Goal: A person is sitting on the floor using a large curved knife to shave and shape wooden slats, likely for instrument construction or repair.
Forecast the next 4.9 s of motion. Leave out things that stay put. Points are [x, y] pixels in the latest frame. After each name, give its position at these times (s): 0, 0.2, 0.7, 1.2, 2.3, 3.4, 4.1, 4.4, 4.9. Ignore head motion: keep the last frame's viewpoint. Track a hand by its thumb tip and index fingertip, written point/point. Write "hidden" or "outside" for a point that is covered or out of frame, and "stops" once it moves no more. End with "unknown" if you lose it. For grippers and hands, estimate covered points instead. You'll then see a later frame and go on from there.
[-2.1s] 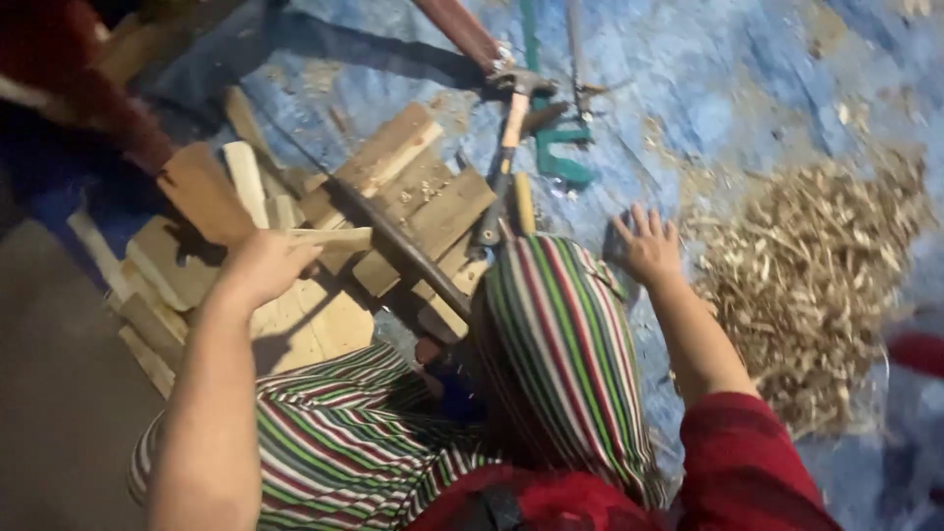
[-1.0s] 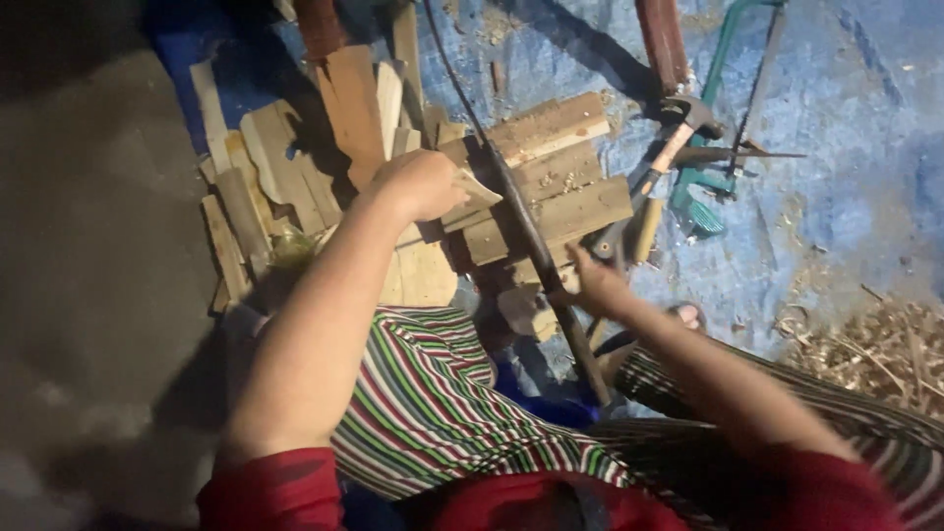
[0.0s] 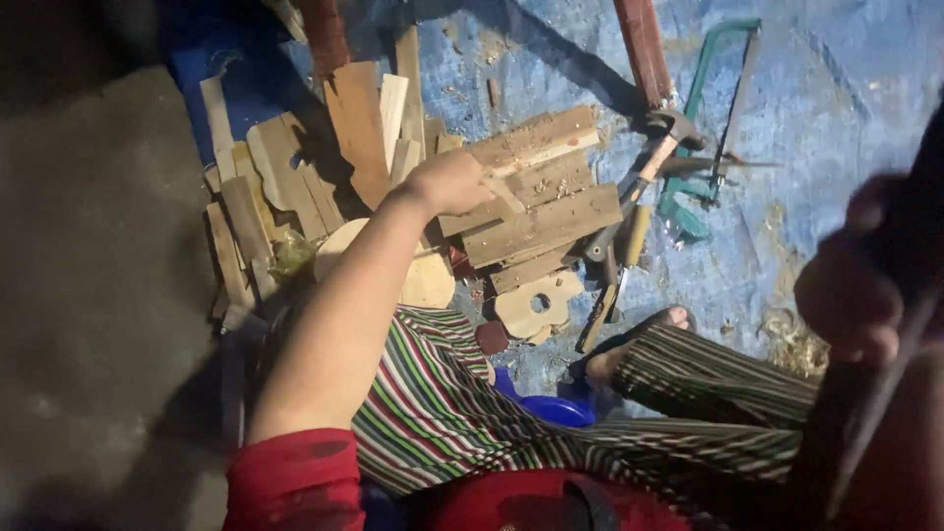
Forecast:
large curved knife with long dark handle: [903, 251] [798, 287] [588, 280] [552, 278] [568, 269] [547, 277] [551, 279] [605, 260] [575, 283]
flat pale wooden slat: [499, 190] [498, 185] [502, 189] [504, 190] [514, 186] [500, 216] [498, 209] [495, 193] [499, 221]
left hand: [488, 192]/[469, 196] [482, 193]/[468, 190] [500, 196]/[480, 199] [492, 196]/[480, 199] [493, 201]/[486, 206] [507, 231]/[477, 214] [491, 214]/[479, 215] [482, 202]/[473, 202] [496, 235]/[469, 229]
right hand: [796, 280]/[733, 206] [767, 291]/[714, 249] [558, 284]/[559, 274] [537, 271]/[535, 261] [553, 260]/[550, 250] [534, 278]/[539, 274] [537, 271]/[538, 262] [575, 260]/[576, 230] [541, 251]/[553, 209]

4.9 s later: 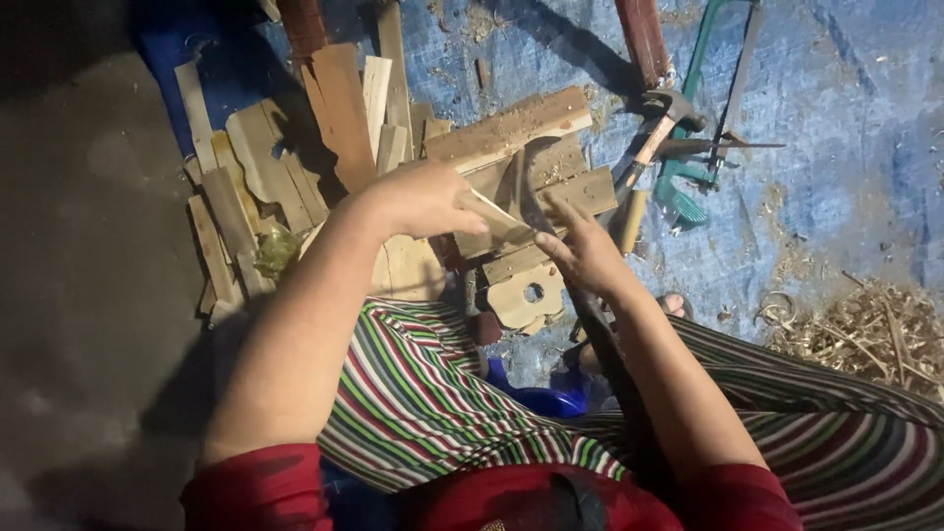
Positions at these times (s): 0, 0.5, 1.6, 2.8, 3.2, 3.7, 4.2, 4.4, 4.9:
large curved knife with long dark handle: [568, 273] [584, 281] [576, 266] [575, 269] [575, 267] [597, 260] [594, 255] [577, 261] [599, 258]
flat pale wooden slat: [488, 211] [521, 214] [491, 188] [506, 196] [506, 195] [472, 209] [514, 178] [508, 235] [568, 160]
left hand: [484, 226]/[458, 220] [512, 236]/[517, 238] [483, 195]/[470, 189] [497, 204]/[486, 203] [493, 210]/[487, 206] [472, 217]/[461, 196] [455, 228]/[441, 208] [473, 244]/[456, 216] [513, 201]/[507, 202]
right hand: [534, 240]/[545, 197] [584, 198]/[568, 209] [549, 254]/[545, 216] [560, 263]/[536, 245] [554, 259]/[540, 245] [579, 277]/[567, 251] [571, 258]/[559, 241] [557, 245]/[546, 235] [574, 231]/[554, 237]

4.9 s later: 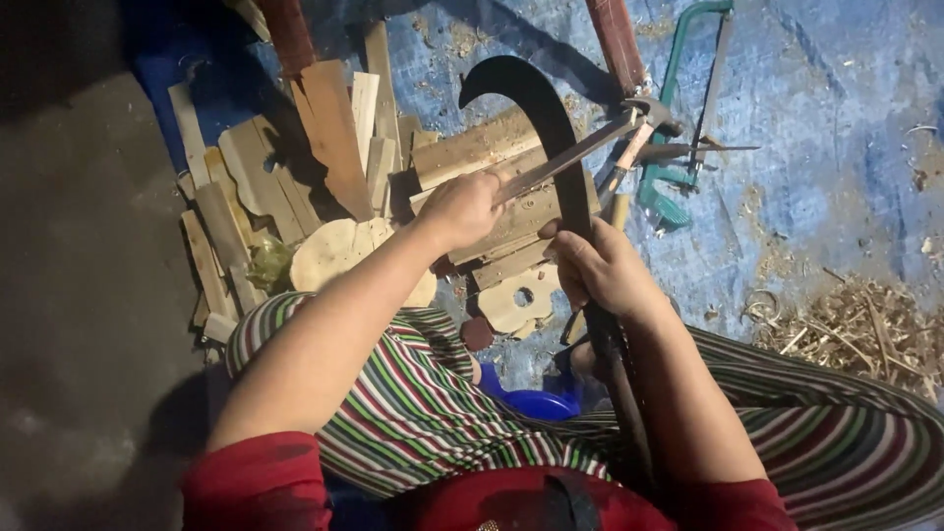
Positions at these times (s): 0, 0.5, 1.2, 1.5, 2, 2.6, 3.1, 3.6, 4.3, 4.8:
large curved knife with long dark handle: [586, 258] [587, 256] [629, 241] [658, 236] [679, 234] [613, 259] [597, 262] [563, 263] stops
flat pale wooden slat: [553, 165] [561, 159] [499, 131] [406, 116] [430, 184] [408, 242] stops
thin pale wooden strip: hidden hidden [593, 188] [605, 178] [611, 213] [593, 277] [502, 191] [517, 197] [508, 209] [494, 226]
left hand: [503, 206]/[497, 208] [505, 203]/[499, 203] [527, 190]/[544, 181] [489, 137]/[508, 132] [408, 204]/[400, 201] [575, 272]/[609, 256] [526, 201]/[510, 209] [526, 205]/[512, 217] [512, 229]/[512, 224] [462, 201]/[464, 203]
right hand: [562, 233]/[543, 240] [564, 232]/[558, 241] [610, 217]/[613, 195] [647, 204]/[657, 203] [668, 214]/[654, 179] [602, 210]/[606, 232] [570, 237]/[567, 229] [549, 261]/[551, 191] stops

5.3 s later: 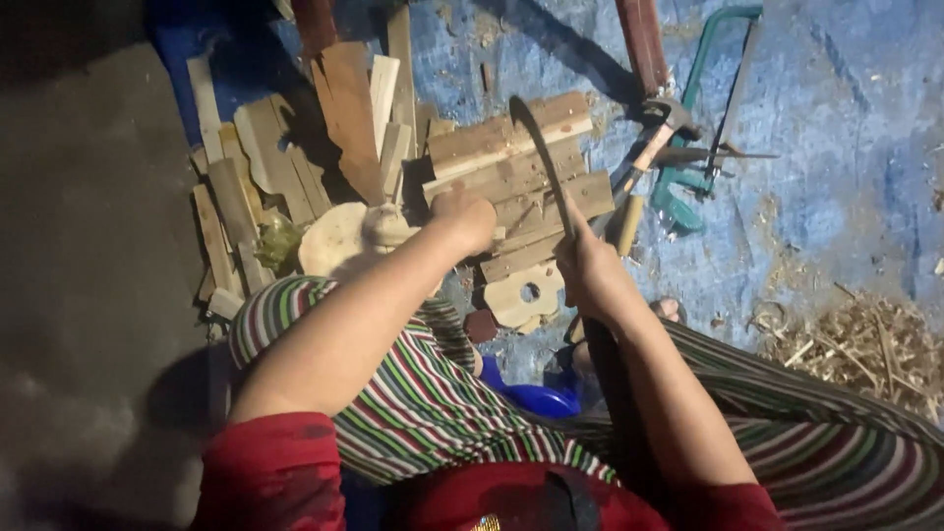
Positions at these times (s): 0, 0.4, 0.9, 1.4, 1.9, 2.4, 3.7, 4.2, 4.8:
large curved knife with long dark handle: [580, 265] [608, 260] [621, 260] [626, 263] [657, 251] [663, 259] [601, 266] [583, 276] [574, 273]
thin pale wooden strip: [509, 224] [548, 195] [483, 167] [559, 194] [579, 221] [514, 173] [500, 145] [501, 163] [497, 160]
left hand: [487, 235]/[476, 225] [544, 174]/[538, 207] [491, 131]/[489, 133] [547, 210]/[548, 206] [576, 226]/[562, 251] [529, 168]/[525, 176] [504, 135]/[507, 135] [502, 155]/[505, 146] [494, 159]/[500, 156]
right hand: [567, 253]/[568, 186] [591, 279]/[577, 233] [598, 272]/[598, 229] [590, 242]/[588, 221] [625, 242]/[625, 192] [627, 238]/[630, 224] [574, 238]/[578, 198] [552, 249]/[548, 231] [548, 245]/[540, 238]

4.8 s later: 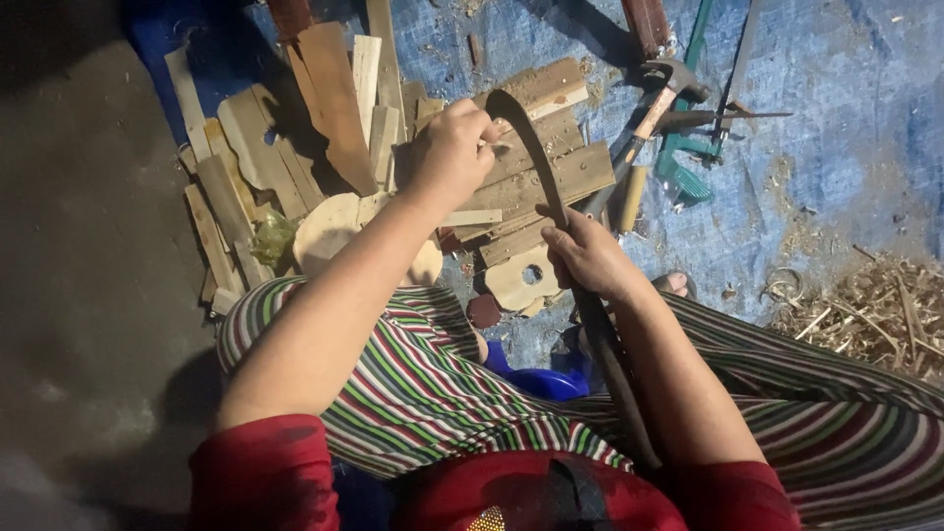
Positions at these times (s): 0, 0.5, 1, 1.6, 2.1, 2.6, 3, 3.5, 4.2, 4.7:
large curved knife with long dark handle: [574, 258] [567, 259] [566, 259] [568, 260] [562, 258] [562, 247] [557, 246] [562, 220] [541, 205] [555, 226]
thin pale wooden strip: [488, 145] [485, 141] [499, 166] [500, 165] [502, 167] [499, 156] [494, 160] [481, 134] [466, 124] [580, 112]
left hand: [486, 144]/[491, 141] [467, 139]/[468, 141] [467, 163]/[465, 173] [482, 170]/[482, 179] [488, 167]/[492, 175] [480, 152]/[484, 150] [484, 162]/[485, 160] [470, 160]/[449, 123] [441, 183]/[422, 170] [492, 149]/[471, 149]
right hand: [545, 230]/[537, 224] [539, 232]/[535, 234] [539, 231]/[534, 228] [543, 231]/[535, 225] [541, 238]/[540, 231] [541, 229]/[546, 218] [537, 223]/[543, 227] [540, 206]/[544, 195] [520, 191]/[521, 182] [537, 211]/[515, 221]

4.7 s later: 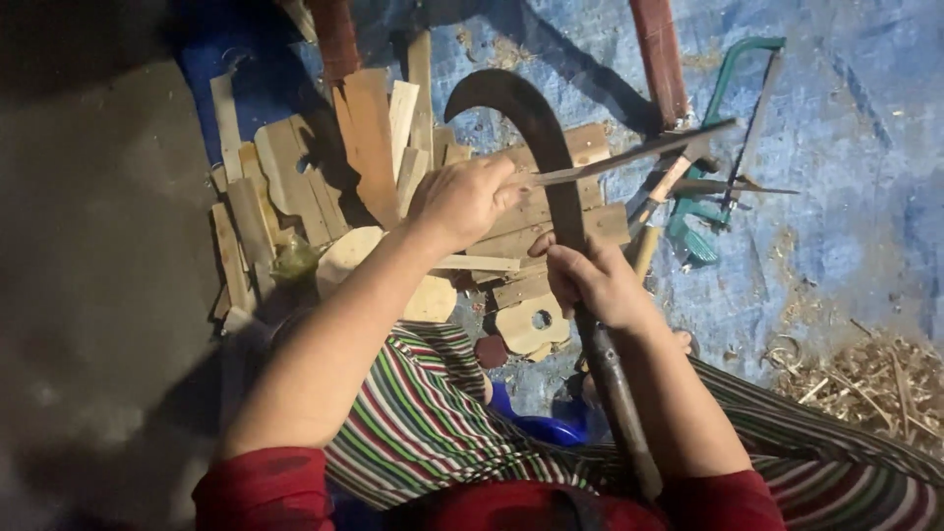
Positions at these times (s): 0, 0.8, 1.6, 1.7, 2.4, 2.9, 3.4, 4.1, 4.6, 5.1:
large curved knife with long dark handle: [575, 265] [562, 281] [555, 279] [552, 278] [545, 284] [587, 287] stops
flat pale wooden slat: [457, 263] [457, 263] [457, 263] [457, 263] [457, 263] [457, 263] [457, 263] [457, 263] [432, 236] [465, 165]
thin pale wooden strip: [605, 162] [560, 126] [568, 116] [559, 111] [558, 111] [533, 119] [638, 199] hidden hidden hidden
left hand: [520, 188]/[499, 187] [548, 192]/[520, 222] [523, 171]/[506, 217] [518, 169]/[504, 217] [510, 159]/[512, 217] [510, 196]/[517, 202] [553, 260]/[549, 252] [476, 200]/[467, 155] [463, 189]/[453, 145] [426, 112]/[393, 66]
right hand: [558, 249]/[536, 256] [546, 262]/[526, 271] [534, 266]/[519, 272] [532, 267]/[517, 274] [532, 269]/[513, 276] [567, 271]/[581, 250] [594, 209]/[591, 230] [648, 250]/[642, 238] [508, 247]/[510, 247] [529, 250]/[520, 249]

